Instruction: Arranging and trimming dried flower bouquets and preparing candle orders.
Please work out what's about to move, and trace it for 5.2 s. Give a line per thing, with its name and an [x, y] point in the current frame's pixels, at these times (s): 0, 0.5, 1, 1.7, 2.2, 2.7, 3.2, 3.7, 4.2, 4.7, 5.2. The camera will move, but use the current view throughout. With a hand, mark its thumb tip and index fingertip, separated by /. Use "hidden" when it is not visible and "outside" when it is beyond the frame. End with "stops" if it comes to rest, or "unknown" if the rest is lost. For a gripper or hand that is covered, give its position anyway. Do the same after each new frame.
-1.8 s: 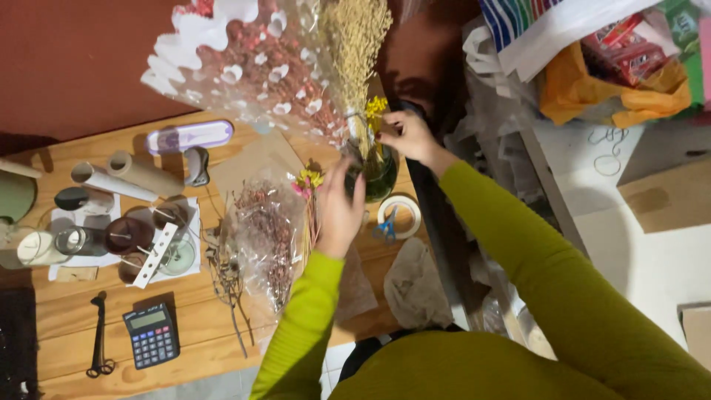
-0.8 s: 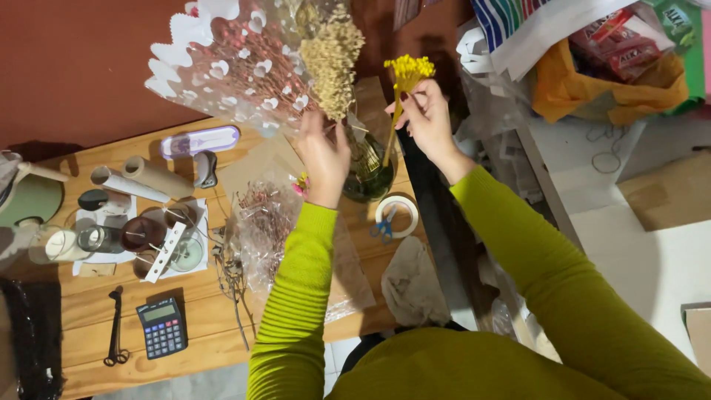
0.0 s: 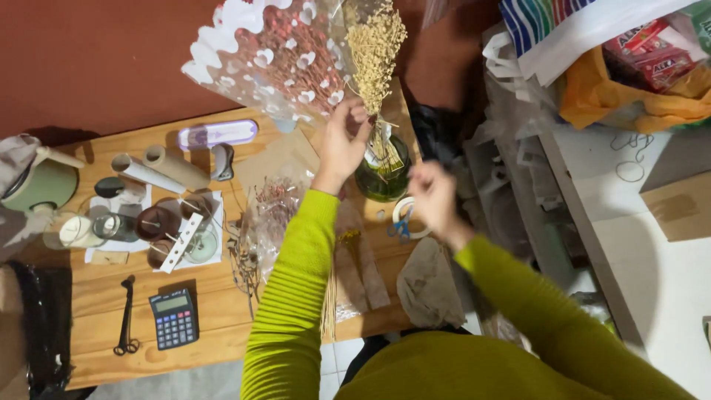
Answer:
beige dried flower bunch: [374, 83] [357, 77] [412, 66] [454, 117] [449, 106] [507, 123] [510, 125] [548, 179] [425, 152] [441, 157] [380, 235]
pink bouquet in heart-print cellophane: [283, 61] [283, 55] [285, 45] [268, 31] [247, 43] [180, 58] [159, 54] [118, 50] [60, 286] [36, 347] [67, 293]
yellow bouquet in dotted cellophane: [353, 22] [353, 22] outside [372, 5] [347, 19] [256, 21] [279, 15] [164, 113] [6, 249] outside [67, 226]
left hand: [368, 121]/[361, 101] [340, 143]/[319, 129] [360, 127]/[352, 105] [368, 101]/[361, 83] [360, 93]/[344, 72] [317, 84]/[298, 79] [321, 66]/[294, 51] [288, 56]/[249, 35] [226, 219]/[221, 211] [188, 264]/[185, 254] [247, 267]/[223, 251]
right hand: [404, 182]/[403, 176] [367, 138]/[374, 109] [389, 115]/[401, 97] [405, 139]/[399, 129] [404, 137]/[397, 125] [448, 134]/[443, 121] [439, 137]/[434, 122] [461, 176]/[462, 162] [388, 198]/[379, 170] [435, 189]/[427, 165] [383, 251]/[391, 247]

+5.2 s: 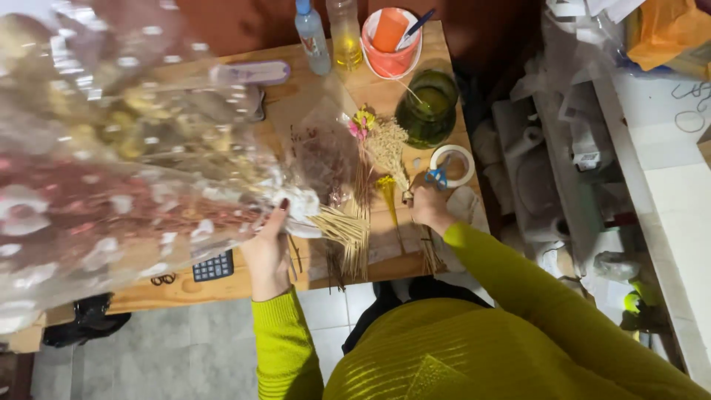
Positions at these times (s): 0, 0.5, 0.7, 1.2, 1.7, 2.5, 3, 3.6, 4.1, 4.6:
beige dried flower bunch: [405, 189] [395, 207] stops
pink bouquet in heart-print cellophane: [100, 228] [265, 87] [265, 85] [265, 88] [245, 95] [175, 125] [184, 138] [272, 119] [368, 68] [421, 42]
yellow bouquet in dotted cellophane: [133, 128] [469, 78] [624, 40] outside [589, 70] outside outside outside outside outside
left hand: [281, 211]/[254, 195] [369, 193]/[358, 154] [368, 189]/[368, 154] [362, 182]/[366, 152] [354, 189]/[355, 161] [301, 195]/[296, 169] [306, 212]/[300, 187] [343, 201]/[341, 189] [366, 191]/[338, 160] [390, 182]/[373, 150]
right hand: [409, 205]/[416, 201] [387, 184]/[386, 149] [395, 177]/[402, 150] [398, 164]/[422, 147] [380, 176]/[403, 154] [493, 45]/[519, 19] [417, 32]/[443, 14] [408, 96]/[423, 85] [417, 120]/[432, 91] [418, 168]/[408, 138]

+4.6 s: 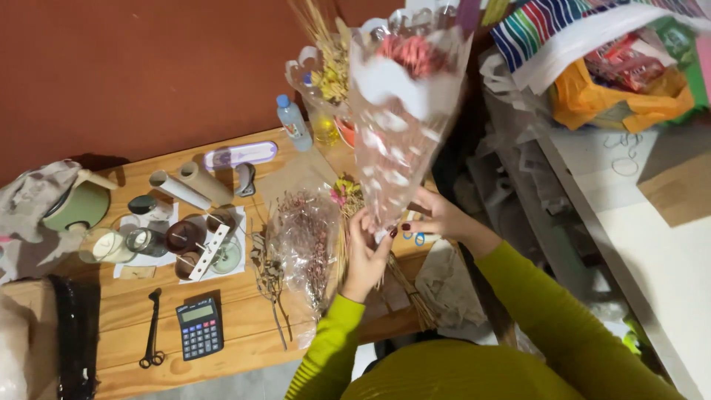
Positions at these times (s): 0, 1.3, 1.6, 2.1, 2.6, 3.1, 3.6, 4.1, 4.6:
pink bouquet in heart-print cellophane: [400, 122] [386, 79] [406, 80] [380, 68] [386, 72] [423, 79] [388, 67] [381, 71] [383, 78]
left hand: [387, 237]/[369, 210] [355, 204]/[355, 191] [386, 121]/[377, 61] [410, 117]/[416, 109] [376, 81]/[382, 75] [224, 94]/[227, 92] [383, 122]/[391, 97] [419, 115]/[416, 107] [410, 108]/[417, 96]
right hand: [411, 223]/[400, 197] [390, 155]/[405, 133] [383, 163]/[409, 133] [444, 94]/[445, 60] [430, 105]/[431, 101] [494, 122]/[487, 121] [468, 86]/[465, 80] [433, 115]/[432, 100] [426, 252]/[423, 241]

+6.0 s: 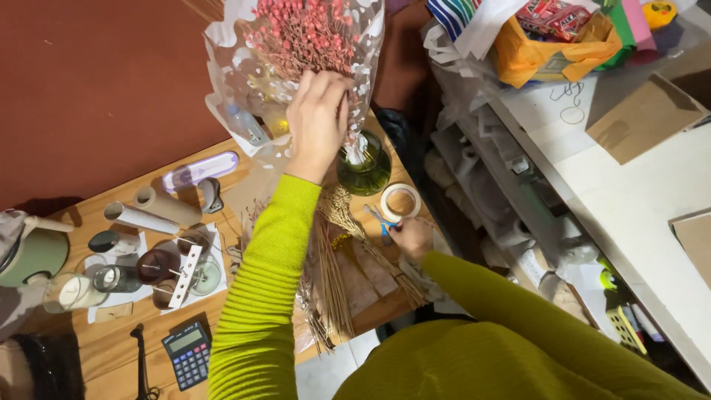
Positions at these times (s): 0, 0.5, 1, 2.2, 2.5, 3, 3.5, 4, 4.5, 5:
pink bouquet in heart-print cellophane: [311, 61] [309, 59] [303, 61] [304, 66] [309, 63] [306, 59] [301, 80] [321, 78] [365, 103] [365, 103]
blue-handled scissors: [384, 223] [384, 233] [384, 211] [420, 212] [389, 246] stops
left hand: [343, 96]/[347, 84] [341, 96]/[345, 85] [333, 90]/[337, 83] [336, 98]/[335, 95] [339, 103]/[341, 96] [340, 117]/[341, 108] [292, 136]/[295, 130] [253, 157]/[252, 153] [280, 179]/[275, 164] [321, 302]/[324, 293]
right hand: [387, 230]/[397, 231] [391, 241]/[397, 238] [398, 217]/[397, 205] [434, 207]/[438, 200] [399, 252]/[405, 246] [348, 90]/[373, 104] [402, 82]/[411, 90] [419, 84]/[425, 93] [415, 98]/[420, 91] [457, 244]/[454, 237]

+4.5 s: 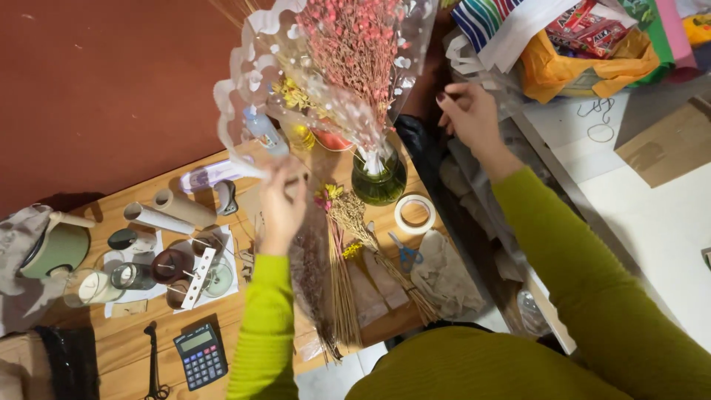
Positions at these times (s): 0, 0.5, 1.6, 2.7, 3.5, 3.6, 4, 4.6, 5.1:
beige dried flower bunch: [373, 246] [373, 246] [392, 262] [384, 249] outside outside outside outside outside
blue-handled scissors: [405, 252] [405, 252] [421, 265] [464, 270] outside outside outside outside outside
left hand: [300, 178]/[296, 162] [335, 301]/[337, 293] [400, 270]/[382, 266] [390, 270]/[390, 262] outside outside outside outside outside
right hand: [442, 99]/[448, 92] [476, 251]/[472, 244] [422, 274]/[440, 268] [466, 277]/[461, 274] outside outside outside outside outside

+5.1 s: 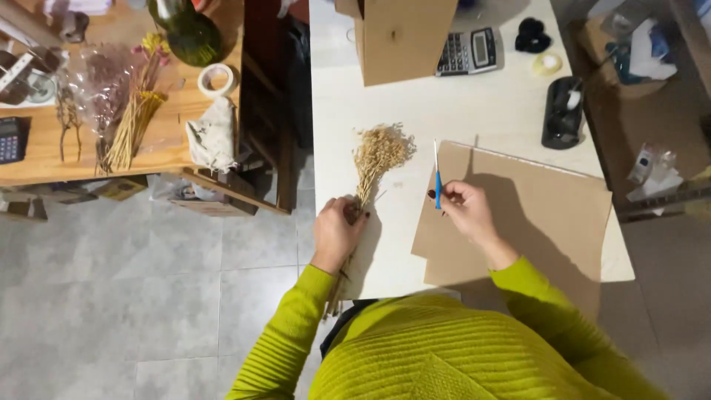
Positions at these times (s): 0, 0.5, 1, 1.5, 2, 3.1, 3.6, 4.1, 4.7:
beige dried flower bunch: [362, 198] [357, 192] [350, 181] [350, 184] [351, 182] [358, 189] stops
blue-handled scissors: [438, 186] [428, 192] [406, 203] [390, 194] [393, 193] [391, 197] [390, 200] [392, 199] [401, 201]
left hand: [365, 217]/[354, 204] [366, 192]/[370, 185] [356, 181]/[351, 174] [356, 181]/[352, 178] [353, 182]/[351, 179] [367, 195]/[349, 177] [365, 193]/[352, 184] stops
right hand: [438, 199]/[437, 201] [432, 205]/[433, 205] [412, 219]/[417, 217] [396, 207]/[405, 205] [400, 206]/[408, 205] [401, 212]/[414, 204] [398, 214]/[410, 210] [403, 214]/[416, 209] [411, 212]/[423, 208]

